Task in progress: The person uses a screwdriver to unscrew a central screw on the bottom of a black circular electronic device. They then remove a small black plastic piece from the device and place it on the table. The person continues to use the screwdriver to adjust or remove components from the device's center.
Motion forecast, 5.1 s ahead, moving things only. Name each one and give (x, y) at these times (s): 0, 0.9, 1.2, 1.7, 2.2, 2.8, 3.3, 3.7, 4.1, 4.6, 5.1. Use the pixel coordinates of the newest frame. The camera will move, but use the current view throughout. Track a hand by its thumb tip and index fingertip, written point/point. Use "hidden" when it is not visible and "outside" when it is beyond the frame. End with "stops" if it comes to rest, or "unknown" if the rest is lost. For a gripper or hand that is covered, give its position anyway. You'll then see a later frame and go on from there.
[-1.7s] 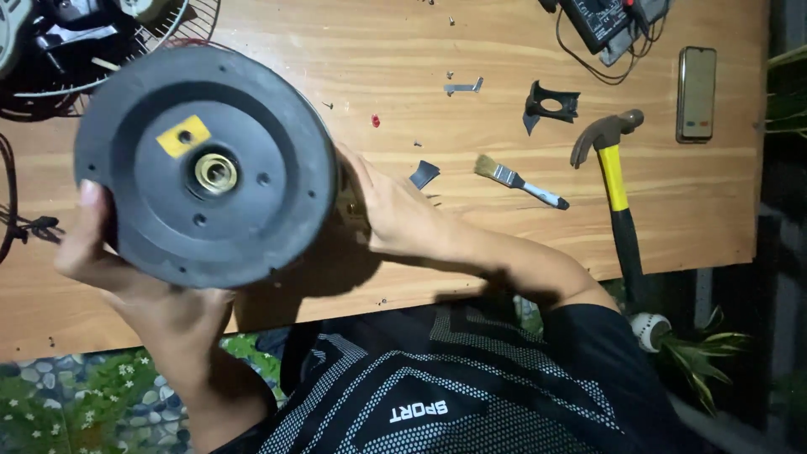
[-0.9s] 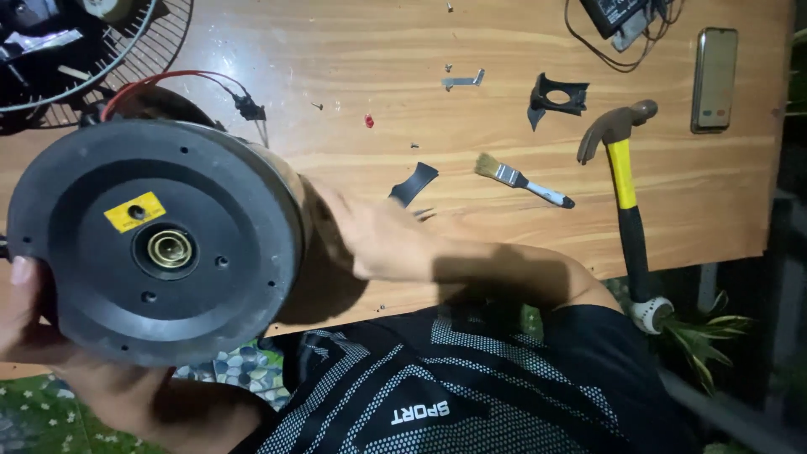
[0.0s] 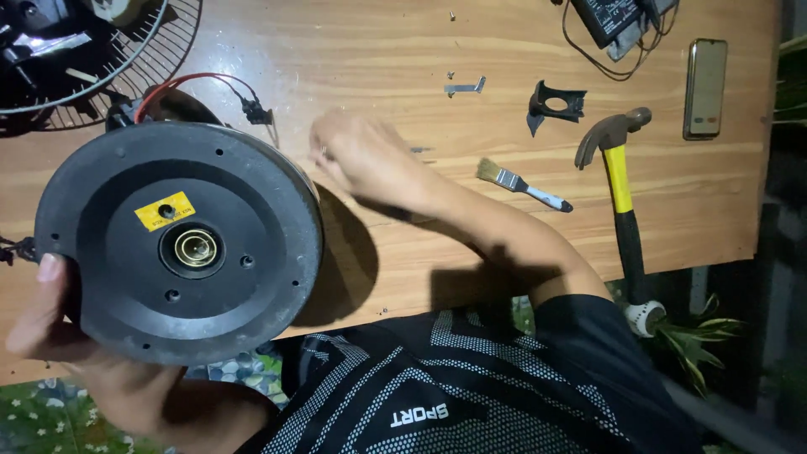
clear-handled screwdriver: (406, 150) (408, 161) (497, 103) (483, 94) (452, 142) (468, 173) stops
left hand: (193, 265)/(68, 281) (186, 287)/(54, 296) (195, 298)/(62, 285) (192, 286)/(63, 283) (192, 290)/(57, 291) (199, 288)/(61, 293) (200, 294)/(60, 294) (203, 300)/(64, 291) (198, 298)/(64, 296) (194, 295)/(62, 289) (219, 297)/(61, 285)
right hand: (331, 141)/(325, 158) (385, 175)/(385, 166) (473, 110)/(476, 99) (458, 103)/(465, 95) (442, 157)/(444, 144) (465, 94)/(473, 81) (445, 105)/(446, 102) (468, 75)/(465, 74) (505, 59)/(498, 55) (445, 78)/(450, 79) (476, 74)/(465, 72)

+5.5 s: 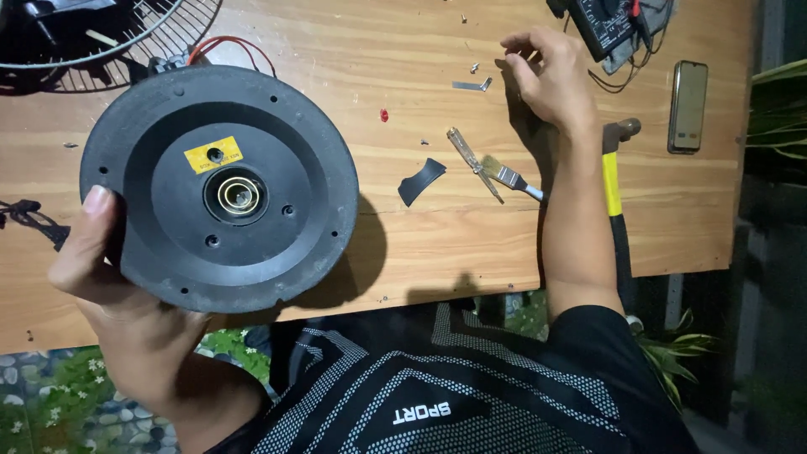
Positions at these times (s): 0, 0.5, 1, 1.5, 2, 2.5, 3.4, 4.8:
electric kettle with round black base: (219, 189) (223, 185) (242, 183) (233, 199) (236, 202) (237, 204) (238, 198) (236, 194)
clear-handled screwdriver: (474, 165) (474, 165) (474, 165) (474, 165) (474, 165) (474, 165) (474, 165) (481, 99)
small silver screw: (474, 68) (473, 66) (440, 33) (181, 145) (203, 169) (205, 164) (229, 154) (229, 154)
left hand: (232, 247)/(102, 212) (236, 252)/(103, 207) (239, 264)/(104, 190) (238, 265)/(101, 203) (201, 286)/(107, 210) (213, 282)/(107, 207) (208, 269)/(107, 204) (227, 266)/(99, 208)
right hand: (511, 53)/(505, 44) (478, 64)/(477, 64) (442, 19)/outside (204, 166)/(180, 152) (199, 196)/(187, 166) (204, 192)/(185, 173) (295, 196)/(258, 168) (471, 129)/(459, 82)

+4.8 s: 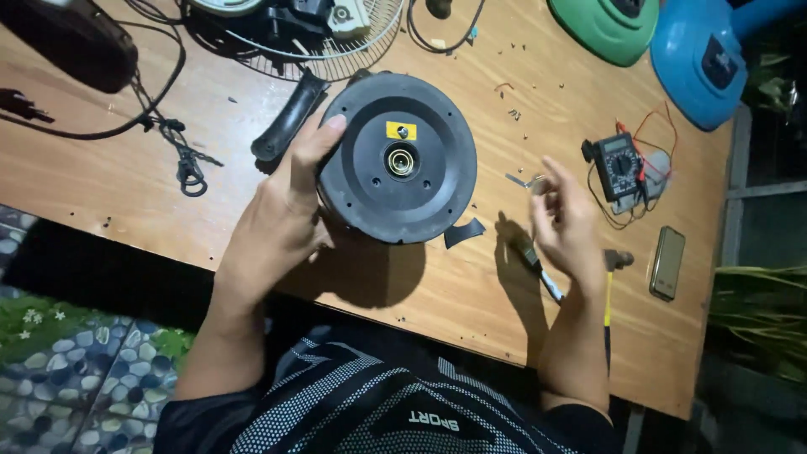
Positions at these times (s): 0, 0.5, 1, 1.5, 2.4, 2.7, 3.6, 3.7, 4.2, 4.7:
clear-handled screwdriver: (540, 185) (553, 131) (500, 117) (495, 128) (489, 145) (486, 143) (476, 140) (476, 136) (464, 148) (449, 147)
left hand: (340, 217)/(335, 125) (336, 213)/(337, 130) (309, 212)/(338, 130) (327, 217)/(339, 129) (319, 221)/(337, 131) (336, 225)/(337, 130) (326, 218)/(338, 135) stops
right hand: (537, 196)/(541, 161) (583, 145)/(635, 123) (519, 133)/(568, 110) (516, 140)/(563, 120) (506, 166)/(554, 143) (499, 161)/(543, 142) (486, 148)/(516, 132) (485, 148)/(515, 131) (467, 161)/(491, 145) (454, 163)/(466, 150)

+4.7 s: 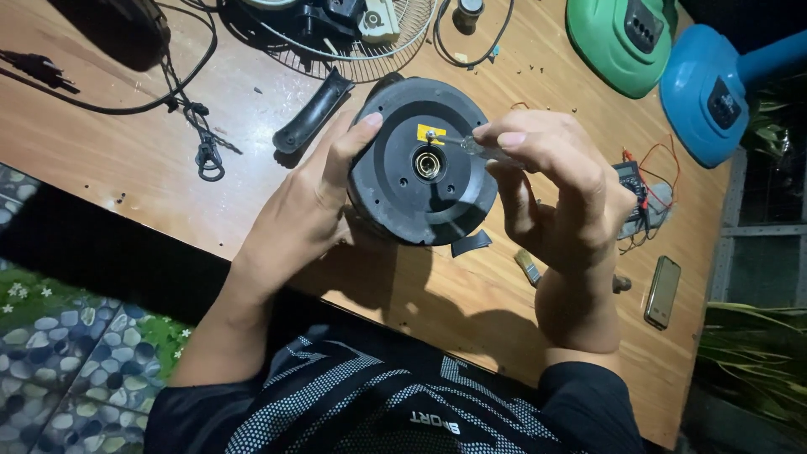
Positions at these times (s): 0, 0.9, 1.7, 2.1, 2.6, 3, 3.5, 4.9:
clear-handled screwdriver: (480, 148) (465, 143) (454, 127) (466, 116) (478, 105) (487, 105) (498, 102) (483, 106)
left hand: (345, 206)/(372, 121) (342, 220)/(373, 120) (341, 211)/(373, 120) (332, 216)/(378, 123) (339, 205)/(383, 128) (344, 200)/(379, 123) (344, 198)/(380, 121) (338, 213)/(382, 125)
right hand: (494, 160)/(511, 146) (472, 157)/(484, 130) (440, 123)/(500, 126) (439, 82)/(459, 98) (461, 108)/(529, 81) (503, 81)/(529, 83) (518, 110)/(514, 99) (487, 92)/(503, 91)

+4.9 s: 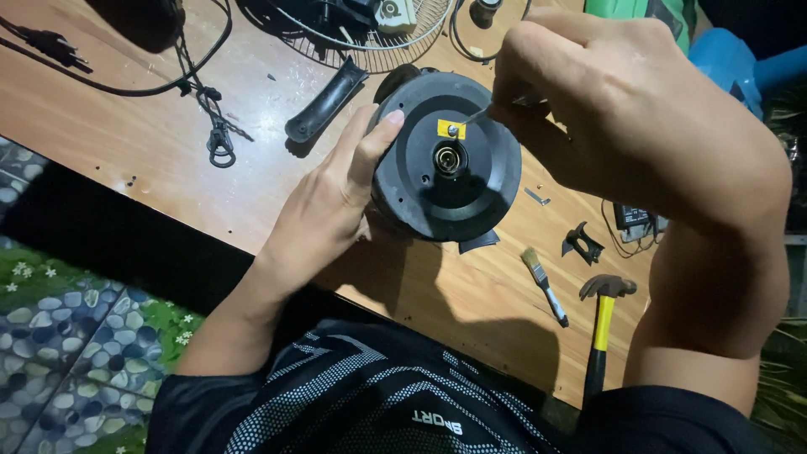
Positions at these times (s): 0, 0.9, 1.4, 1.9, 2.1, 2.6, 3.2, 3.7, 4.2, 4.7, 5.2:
left hand: (346, 207)/(394, 120) (342, 198)/(396, 119) (347, 191)/(395, 120) (352, 194)/(398, 120) (349, 201)/(403, 120) (361, 193)/(401, 120) (364, 194)/(397, 120) (360, 196)/(397, 119) (357, 191)/(398, 119) (356, 192)/(398, 117) (351, 199)/(398, 116)
right hand: (505, 92)/(522, 92) (527, 88)/(529, 87) (491, 114)/(521, 73) (523, 87)/(532, 66) (508, 98)/(528, 86) (497, 97)/(551, 88) (496, 108)/(509, 90) (518, 106)/(516, 88) (509, 106)/(526, 83) (498, 100)/(524, 80) (507, 88)/(525, 69)

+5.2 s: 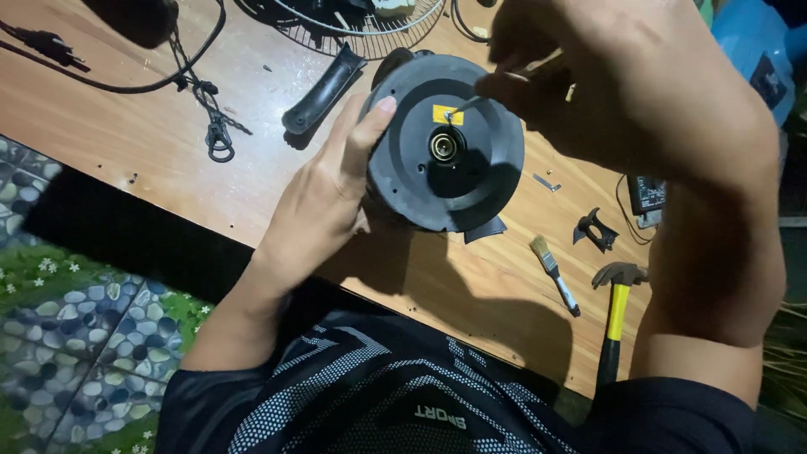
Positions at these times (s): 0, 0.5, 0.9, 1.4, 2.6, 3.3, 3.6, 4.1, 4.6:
clear-handled screwdriver: (501, 84) (523, 86) (518, 90) (514, 96) (494, 99) (498, 100) (508, 100) stops
left hand: (346, 193)/(386, 106) (334, 198)/(381, 107) (334, 189)/(392, 113) (361, 196)/(407, 110) (454, 180)/(439, 194) (459, 179)/(440, 192) (458, 180)/(440, 192) (462, 181)/(441, 193) (445, 178)/(452, 187)
right hand: (499, 72)/(516, 50) (548, 78)/(525, 37) (513, 95)/(540, 72) (523, 112)/(554, 90) (496, 114)/(516, 94) (504, 108)/(539, 95) (514, 119)/(516, 69) (508, 106)/(521, 75) (501, 113)/(519, 95)

